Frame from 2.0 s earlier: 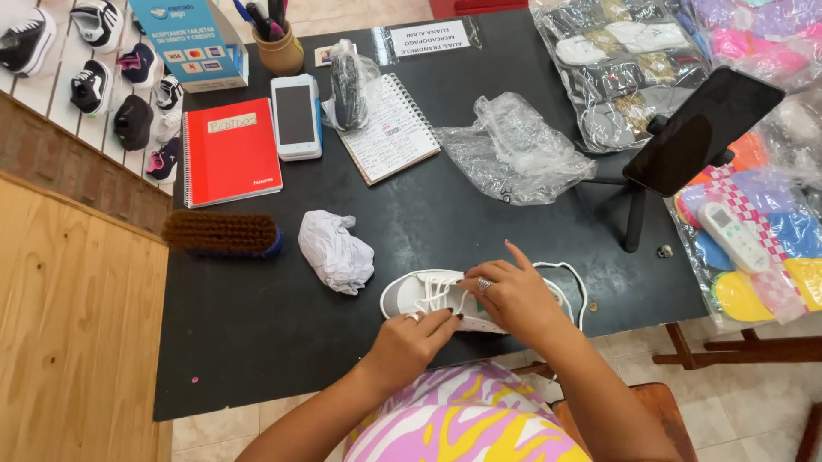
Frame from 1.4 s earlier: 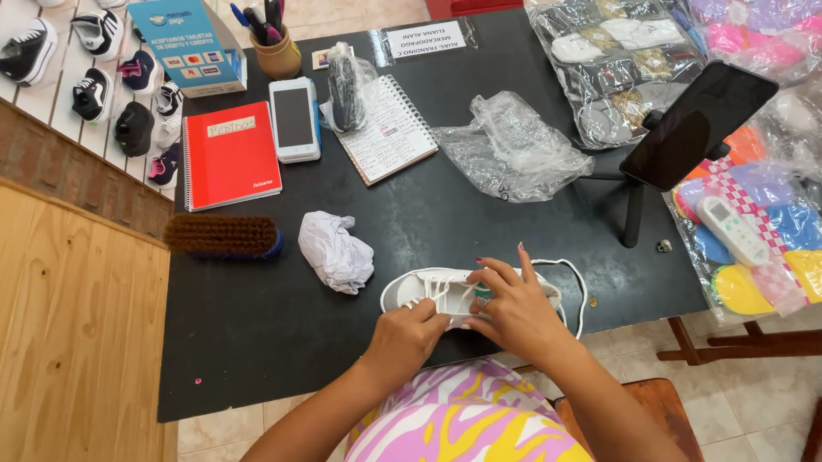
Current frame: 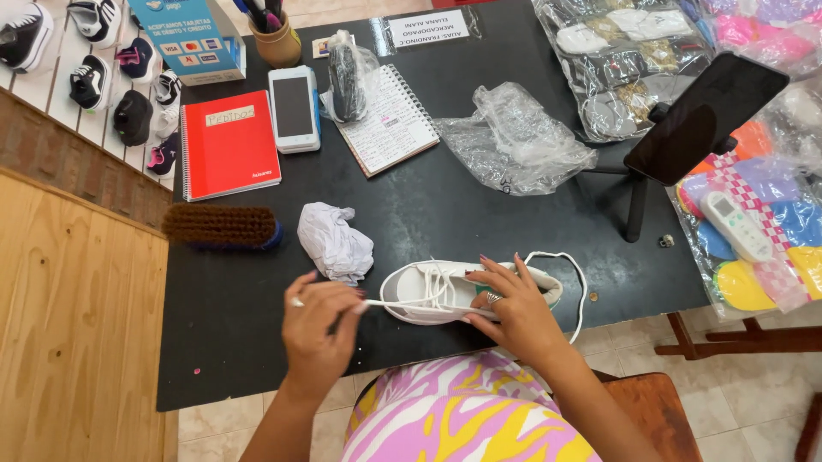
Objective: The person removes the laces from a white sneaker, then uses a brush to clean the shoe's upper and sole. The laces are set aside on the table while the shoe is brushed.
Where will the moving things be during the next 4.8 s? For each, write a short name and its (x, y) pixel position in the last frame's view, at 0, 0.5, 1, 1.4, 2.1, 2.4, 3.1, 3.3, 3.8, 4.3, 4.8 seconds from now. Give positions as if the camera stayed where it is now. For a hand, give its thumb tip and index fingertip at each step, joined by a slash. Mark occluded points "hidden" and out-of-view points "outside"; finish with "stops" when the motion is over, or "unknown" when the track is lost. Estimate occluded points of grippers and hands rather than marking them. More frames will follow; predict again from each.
white shoelace: (417, 300) (419, 293) (433, 306) (434, 293) (427, 302) (440, 288) (449, 286) (451, 283) (452, 279) (438, 284) (447, 286)
left hand: (360, 299)/(360, 307) (453, 334)/(437, 319) (411, 345)/(405, 349) (450, 327)/(434, 322) (433, 375)/(421, 368) (436, 292)/(436, 283) (453, 270)/(451, 271) (448, 266)/(448, 270) (460, 272)/(456, 266) (416, 263)/(420, 271) (447, 266)/(449, 269)
right hand: (466, 316)/(480, 313) (466, 316)/(476, 313) (467, 316)/(477, 313) (457, 319)/(458, 297) (459, 315)/(455, 301) (499, 289)/(499, 286) (482, 295)/(490, 296) (480, 300)/(485, 283) (479, 309)/(487, 271) stops

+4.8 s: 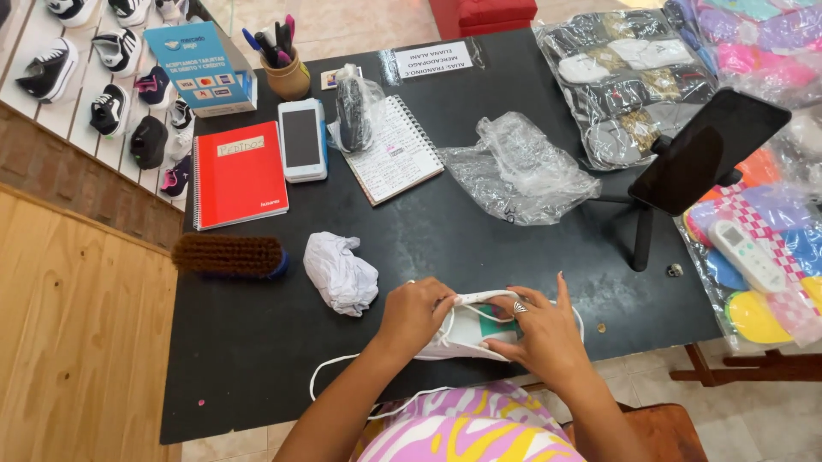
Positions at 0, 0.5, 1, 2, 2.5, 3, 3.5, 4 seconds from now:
white shoelace: (452, 318) (427, 305) (454, 311) (447, 312) (430, 304) (439, 319) (442, 318) (436, 313)
left hand: (453, 298)/(455, 301) (378, 278)/(385, 268) (453, 296)/(447, 297) (451, 296)/(451, 298) (391, 273)/(391, 277) (447, 302)/(454, 288) (452, 298)/(455, 299) (435, 272)/(435, 272)
right hand: (489, 343)/(492, 304) (490, 341)/(493, 305) (485, 340)/(492, 301) (488, 340)/(490, 304) (490, 339)/(491, 304) (478, 321)/(475, 304) (459, 310)/(474, 307) (460, 311)/(471, 308)

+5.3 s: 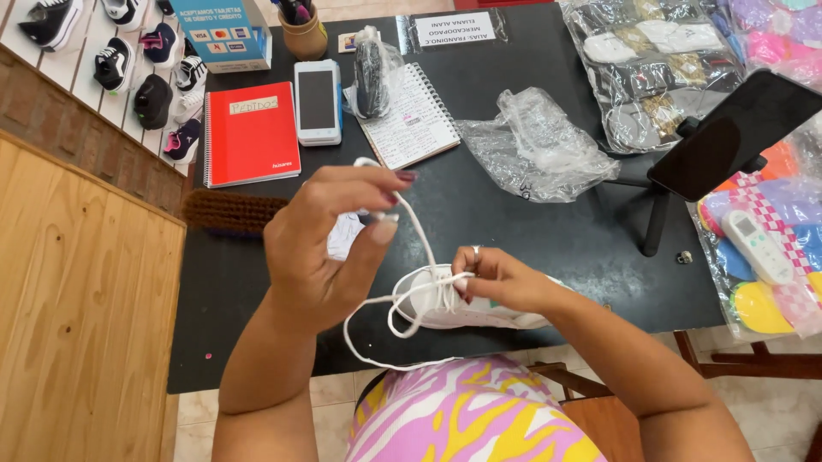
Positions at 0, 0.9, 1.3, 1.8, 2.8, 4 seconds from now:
white shoelace: (421, 280) (482, 268) (498, 265) (499, 258) (510, 263) (453, 293)
left hand: (383, 220)/(386, 208) (445, 297)/(451, 294) (444, 314)/(450, 308) (449, 320)/(450, 313) (457, 311)/(454, 314) (396, 300)/(390, 302)

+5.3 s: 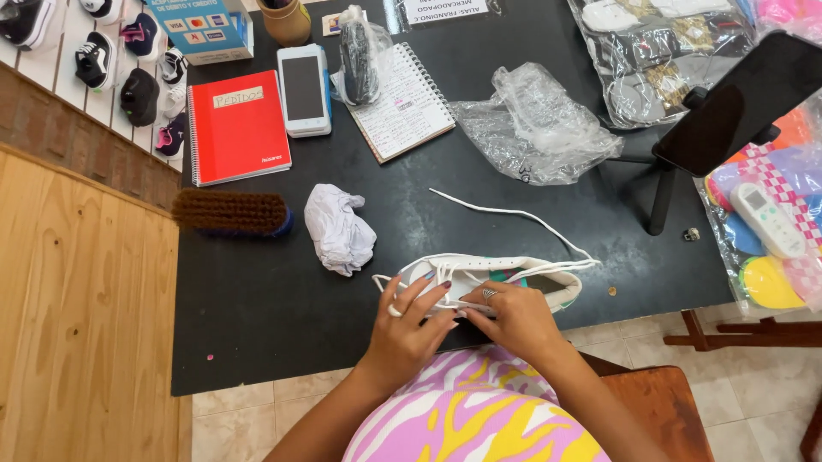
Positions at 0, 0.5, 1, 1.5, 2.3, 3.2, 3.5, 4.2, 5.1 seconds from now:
white shoelace: (450, 282) (451, 282) (428, 296) (443, 283) (440, 298) (446, 288) (445, 291) (442, 284) (438, 295)
left hand: (451, 314)/(446, 313) (449, 304)/(445, 309) (328, 289)/(332, 289) (446, 301)/(443, 310) (435, 353)/(424, 339) (451, 317)/(442, 327) (446, 336)/(434, 344) (442, 284)/(432, 270) (444, 282)/(438, 286)
right hand: (465, 309)/(469, 304) (467, 312)/(468, 305) (466, 311)/(469, 305) (467, 310)/(469, 304) (462, 318)/(475, 300) (465, 313)/(466, 302) (465, 312)/(463, 305) (479, 280)/(482, 279) (474, 295)/(486, 286)

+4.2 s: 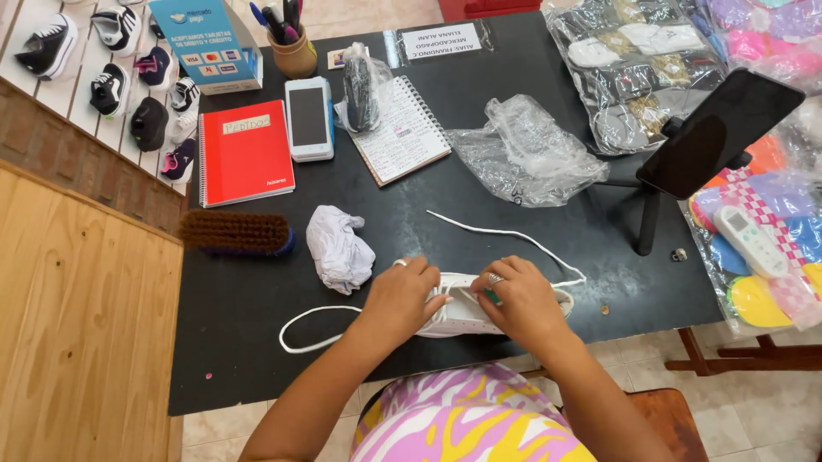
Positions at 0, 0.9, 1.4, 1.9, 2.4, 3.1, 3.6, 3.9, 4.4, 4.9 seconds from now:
white sneaker: (473, 304) (490, 300) (491, 301) (487, 298) (490, 302) (484, 302) stops
white shoelace: (442, 298) (438, 309) (437, 304) (426, 306) (436, 308) (441, 299) (444, 298) (442, 293) (442, 284) (440, 295)
left hand: (442, 298)/(432, 284) (444, 296)/(438, 301) (455, 286)/(445, 286) (412, 280)/(407, 275) (451, 279)/(439, 285) (440, 261)/(437, 276) (441, 267)/(444, 257) (433, 263)/(430, 266) (419, 263)/(431, 246) (448, 273)/(446, 275)
right hand: (477, 295)/(480, 294) (473, 309)/(484, 301) (474, 310)/(479, 292) (473, 311)/(480, 296) (563, 276)/(549, 270) (491, 317)/(500, 291) (492, 324)/(497, 282) (493, 326)/(498, 280) (488, 316)/(493, 292) (474, 308)/(481, 295)

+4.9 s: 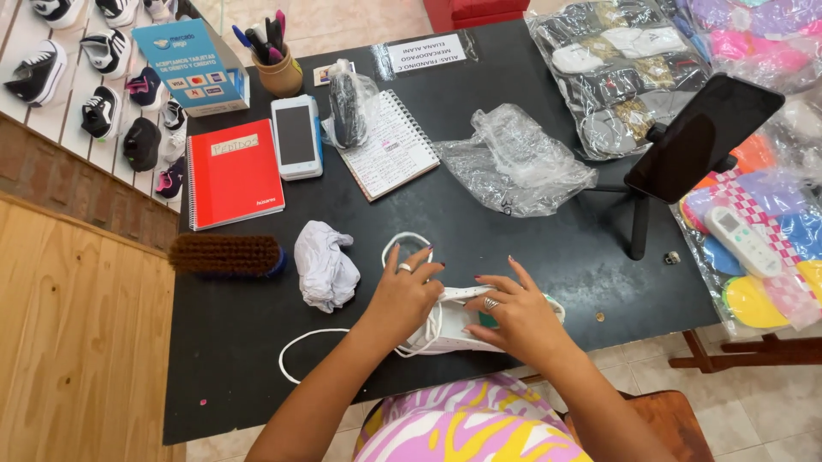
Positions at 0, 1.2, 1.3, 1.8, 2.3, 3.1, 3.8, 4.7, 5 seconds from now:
white sneaker: (471, 320) (473, 320) (472, 321) (470, 323) (464, 328) (449, 340) (408, 373) (466, 325) (467, 325)
white shoelace: (432, 312) (416, 298) (416, 299) (423, 309) (382, 333) (361, 342) (541, 283) (481, 297) (514, 303)
left hand: (439, 290)/(437, 291) (408, 272)/(410, 272) (411, 272)/(412, 273) (431, 282)/(434, 280) (347, 270)/(366, 273) (217, 335)/(243, 334) (217, 343)/(236, 283) (428, 347)/(427, 341) (433, 347)/(424, 341)
right hand: (466, 324)/(472, 311) (469, 338)/(469, 304) (470, 330)/(470, 307) (451, 301)/(461, 295) (450, 318)/(432, 295) (422, 336)/(413, 340) (596, 235)/(597, 237) (485, 313)/(489, 316) (549, 305)/(553, 288)

